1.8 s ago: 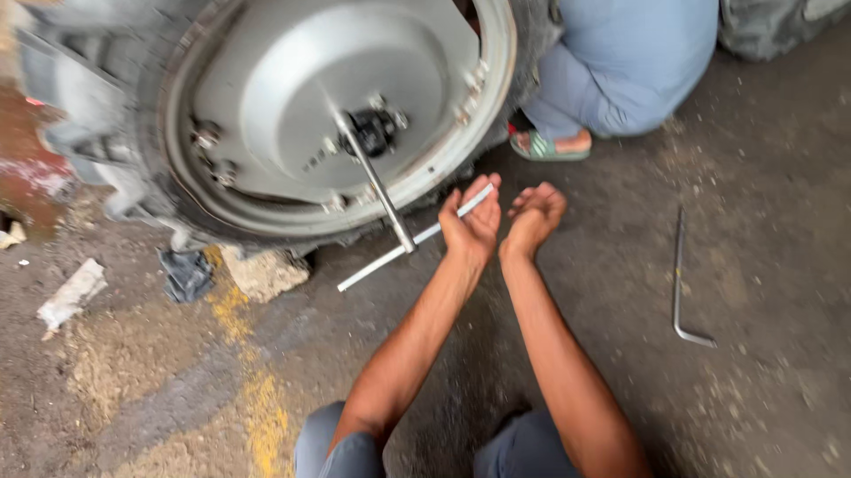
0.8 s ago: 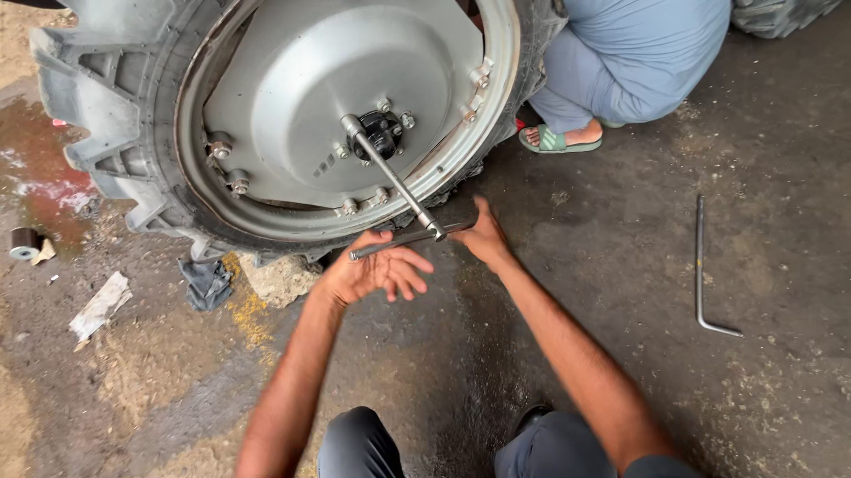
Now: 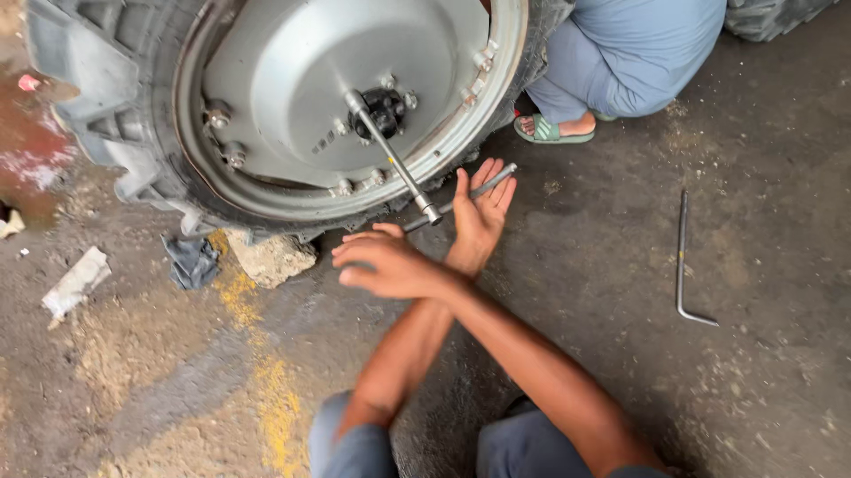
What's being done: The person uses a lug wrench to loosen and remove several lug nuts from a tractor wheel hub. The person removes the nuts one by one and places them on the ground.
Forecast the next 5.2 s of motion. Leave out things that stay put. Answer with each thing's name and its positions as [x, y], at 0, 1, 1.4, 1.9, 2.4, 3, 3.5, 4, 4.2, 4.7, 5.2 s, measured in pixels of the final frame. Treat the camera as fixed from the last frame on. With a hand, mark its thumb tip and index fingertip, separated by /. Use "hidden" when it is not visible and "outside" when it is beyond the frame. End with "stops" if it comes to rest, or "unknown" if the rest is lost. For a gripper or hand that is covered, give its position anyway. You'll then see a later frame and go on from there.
steel T-handle lug wrench: [406, 179] [399, 188] [400, 179] [390, 194] [396, 182] [409, 179] [402, 177] [400, 172] [399, 176] [389, 180] [398, 181]
left hand: [457, 183]/[491, 173] [399, 225]/[424, 260] [387, 245]/[392, 225] [459, 187]/[478, 168] [467, 158]/[490, 141] [398, 222]/[432, 238] [407, 185]/[407, 175] [402, 163]/[411, 176] [396, 156]/[408, 169] [389, 158]/[398, 169] [399, 166]/[412, 181]
right hand: [344, 281]/[340, 264] [455, 237]/[443, 221] [462, 197]/[454, 197] [293, 285]/[288, 248] [386, 266]/[369, 250] [449, 214]/[449, 210] [457, 193]/[461, 163] [344, 213]/[345, 220] [352, 256]/[356, 250] [499, 209]/[495, 206] [509, 164]/[505, 175]

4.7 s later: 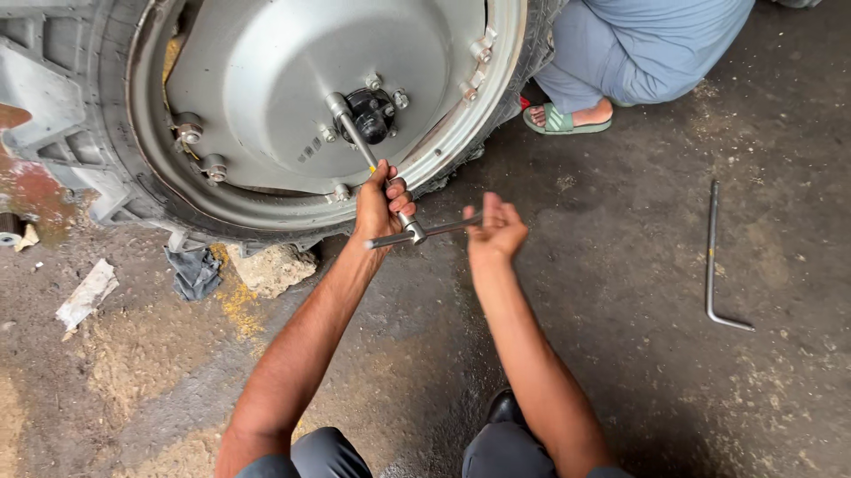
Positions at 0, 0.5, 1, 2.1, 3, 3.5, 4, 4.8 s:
steel T-handle lug wrench: [384, 185] [392, 186] [403, 186] [392, 192] [383, 186] [393, 190] [394, 186] [381, 190]
left hand: [380, 162]/[390, 174] [391, 171]/[407, 186] [404, 173]/[415, 193] [385, 169]/[393, 180] [390, 174]/[404, 186] [384, 173]/[396, 179] [378, 170]/[390, 177] [406, 193]/[422, 205]
right hand: [508, 208]/[504, 205] [517, 160]/[513, 173] [303, 313]/[299, 293] [468, 206]/[474, 213] [316, 302]/[329, 293] [434, 254]/[427, 239] [449, 250]/[433, 233] [294, 336]/[296, 308]

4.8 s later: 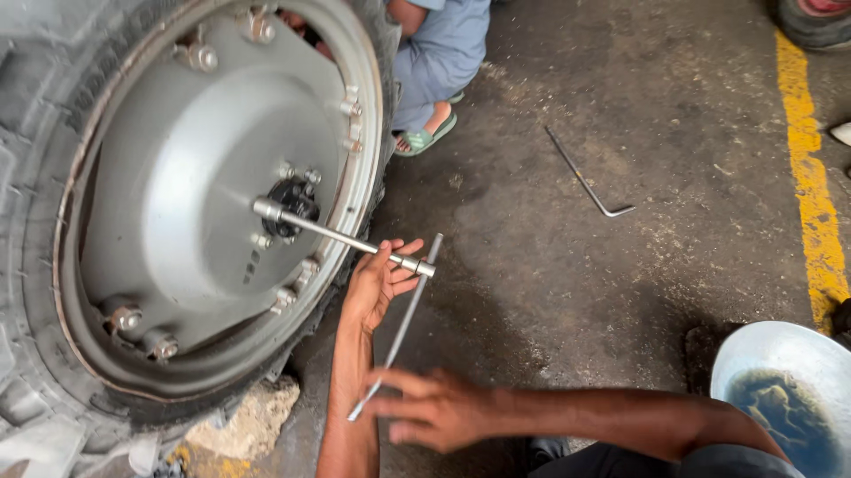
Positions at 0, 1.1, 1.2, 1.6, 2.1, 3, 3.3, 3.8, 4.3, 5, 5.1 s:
steel T-handle lug wrench: [370, 248] [361, 250] [363, 252] [360, 254] [366, 248] [368, 249] [364, 246] [368, 254] [357, 256] [350, 273] [353, 277]
left hand: [384, 243]/[401, 246] [376, 242]/[386, 244] [374, 242]/[385, 243] [376, 245]/[384, 247] [376, 241]/[397, 244] [376, 240]/[390, 242] [372, 238]/[384, 240] [368, 245]/[383, 245] [354, 242]/[380, 247] [351, 258]/[365, 262] [357, 264]/[369, 265]
right hand: [390, 428]/[370, 403] [423, 309]/[419, 315] [434, 295]/[426, 300] [433, 260]/[422, 263] [372, 375]/[355, 371] [401, 353]/[400, 355] [398, 345]/[412, 352] [452, 195]/[445, 175] [383, 464]/[383, 450] [395, 243]/[384, 228] [387, 269]/[378, 258]

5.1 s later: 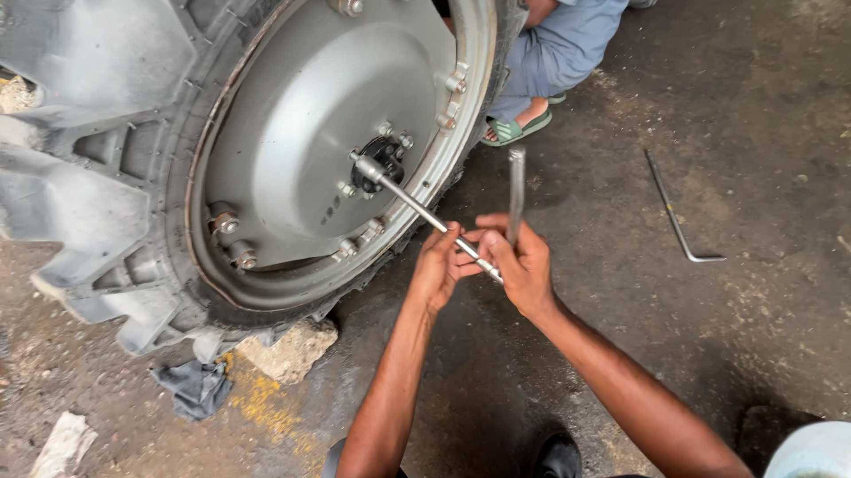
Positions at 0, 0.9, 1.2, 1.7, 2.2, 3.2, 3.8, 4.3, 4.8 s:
steel T-handle lug wrench: [449, 232] [429, 252] [430, 249] [432, 250] [436, 244] [434, 245] [437, 247] [432, 242] [431, 243]
left hand: [452, 223]/[462, 228] [432, 242]/[437, 254] [428, 245]/[438, 249] [428, 247]/[440, 246] [430, 235]/[438, 239] [427, 230]/[441, 233] [435, 233]/[446, 239] [430, 231]/[441, 238] [428, 232]/[440, 236]
right hand: [488, 233]/[482, 221] [457, 262]/[444, 257] [456, 256]/[446, 252] [478, 290]/[471, 239] [457, 305]/[453, 306] [523, 219]/[527, 207] [517, 227]/[520, 221] [478, 287]/[470, 271] [506, 253]/[489, 242]

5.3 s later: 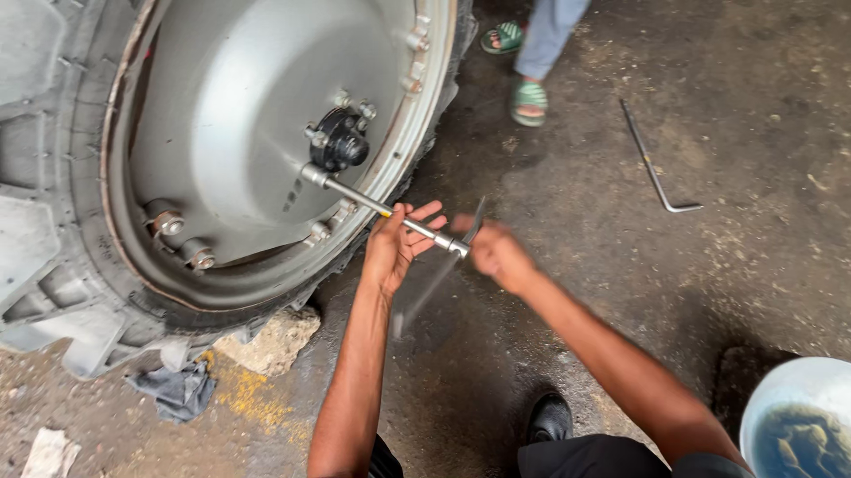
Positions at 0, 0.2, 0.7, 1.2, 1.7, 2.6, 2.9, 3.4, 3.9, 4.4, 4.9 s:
steel T-handle lug wrench: [404, 222] [405, 223] [396, 223] [397, 219] [396, 218] [394, 226] [395, 230] [320, 197] [381, 239] [438, 238] [435, 248]
left hand: [395, 204]/[410, 210] [396, 204]/[411, 212] [386, 203]/[403, 211] [384, 201]/[401, 204] [382, 203]/[400, 205] [382, 204]/[400, 208] [381, 206]/[400, 211] [399, 206]/[416, 212] [391, 222]/[397, 216] [458, 246]/[461, 242] [477, 275]/[482, 276]
right hand: [471, 232]/[452, 223] [452, 287]/[426, 269] [429, 323]/[405, 325] [446, 299]/[422, 278] [457, 319]/[432, 298] [469, 278]/[444, 245] [460, 271]/[441, 254] [466, 285]/[453, 278] [453, 272]/[439, 267] [494, 249]/[475, 235] [423, 296]/[417, 282]

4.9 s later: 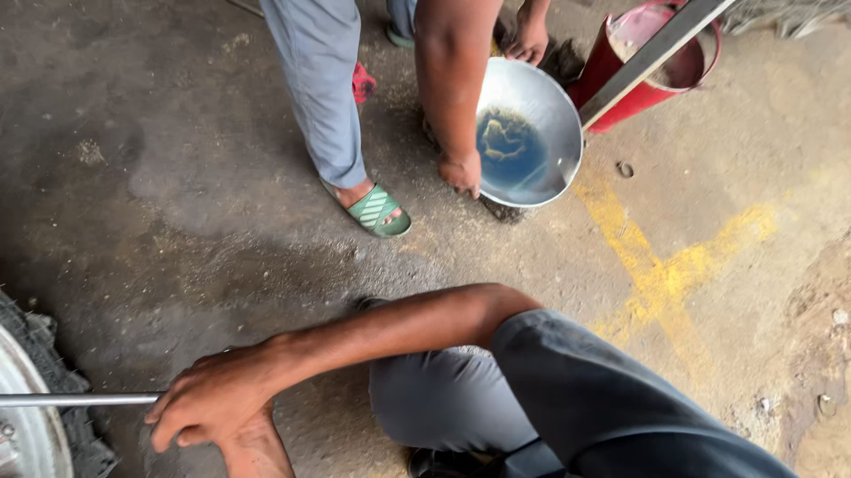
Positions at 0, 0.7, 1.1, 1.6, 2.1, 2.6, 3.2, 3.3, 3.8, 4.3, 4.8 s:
steel T-handle lug wrench: [140, 398] [219, 449] [226, 440] [216, 435] [208, 438] [206, 440] [201, 434] [201, 435] [203, 448] stops
silver lug nut: hidden outside outside outside outside outside hidden hidden hidden [201, 432] [201, 432]
silver lug nut: outside outside outside outside outside outside outside outside outside [184, 429] [197, 424]
left hand: [217, 347]/[224, 341] [200, 454]/[206, 447] [202, 443]/[207, 428] [198, 438]/[208, 429] [190, 446]/[199, 433] [186, 445]/[195, 433] [187, 446]/[198, 430] [187, 444]/[197, 430] [188, 457]/[199, 444] [186, 458]/[198, 444] [188, 446]/[196, 433]
right hand: [195, 444]/[170, 445] outside outside outside outside outside outside outside [44, 425]/[48, 435] [190, 409]/[171, 412] outside

